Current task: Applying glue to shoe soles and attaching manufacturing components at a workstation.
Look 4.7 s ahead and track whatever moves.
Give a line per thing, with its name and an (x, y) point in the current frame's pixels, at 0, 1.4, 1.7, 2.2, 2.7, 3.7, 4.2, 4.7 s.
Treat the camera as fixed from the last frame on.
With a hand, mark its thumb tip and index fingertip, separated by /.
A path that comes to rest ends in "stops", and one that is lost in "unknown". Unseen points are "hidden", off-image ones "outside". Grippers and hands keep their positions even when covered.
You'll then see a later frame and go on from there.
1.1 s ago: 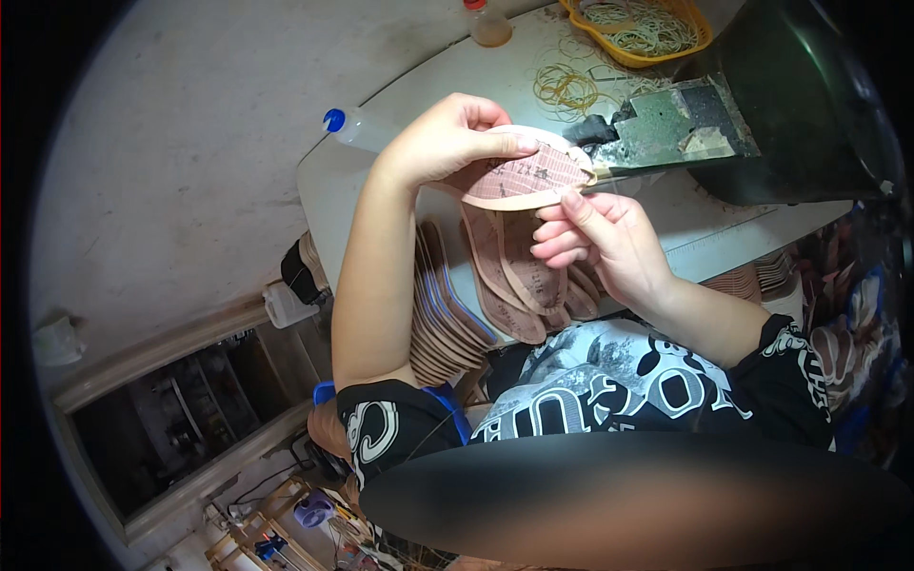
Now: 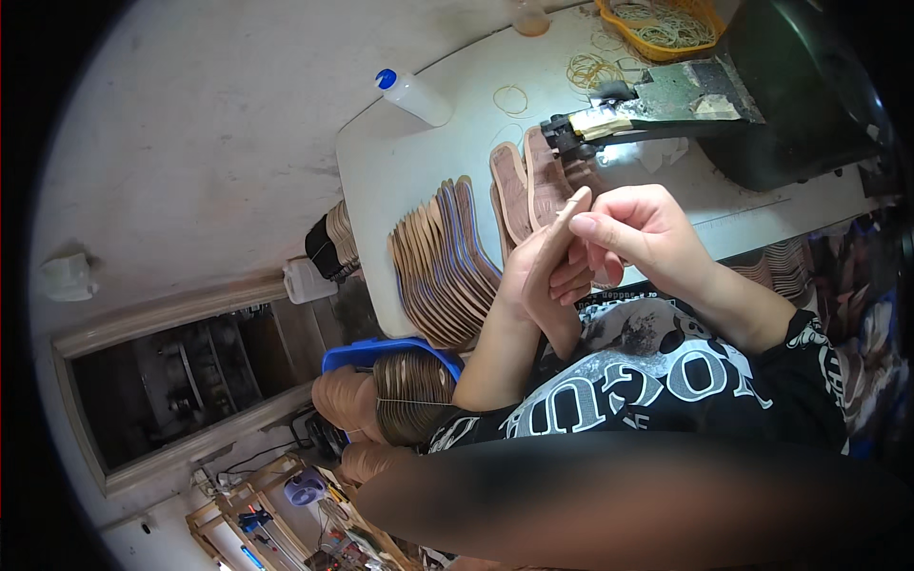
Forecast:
pink and tan shoe insole: (550, 271) (507, 281) (442, 308) (381, 333) (336, 430) (450, 323) (467, 324) (469, 323)
white glue bottle with blue cap: (416, 98) (416, 98) (416, 98) (416, 98) (416, 100) (394, 261) (409, 252) (411, 248)
left hand: (545, 204)/(573, 251) (581, 298)/(554, 226) (522, 307)/(454, 266) (445, 309)/(370, 298) (340, 445)/(308, 390) (388, 321)/(426, 271) (395, 321)/(443, 270) (397, 319)/(443, 267)
right hand: (583, 219)/(595, 255) (591, 291)/(557, 230) (498, 319)/(474, 263) (391, 323)/(378, 297) (426, 128)/(455, 82) (442, 243)/(377, 225) (458, 225)/(385, 222) (462, 226)/(393, 217)

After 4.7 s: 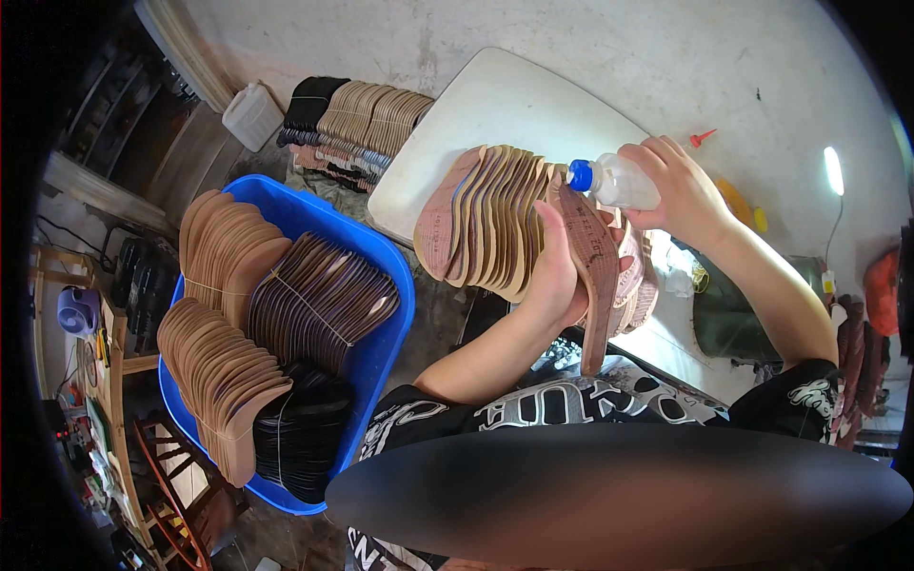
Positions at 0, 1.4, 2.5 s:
pink and tan shoe insole: (596, 268) (551, 241) (631, 255)
white glue bottle with blue cap: (618, 181) (623, 121) (651, 115)
left hand: (523, 205)/(607, 215) (475, 186)/(544, 149) (574, 221)/(628, 179)
right hand: (640, 208)/(627, 154) (608, 116)/(637, 117) (641, 259)/(644, 227)

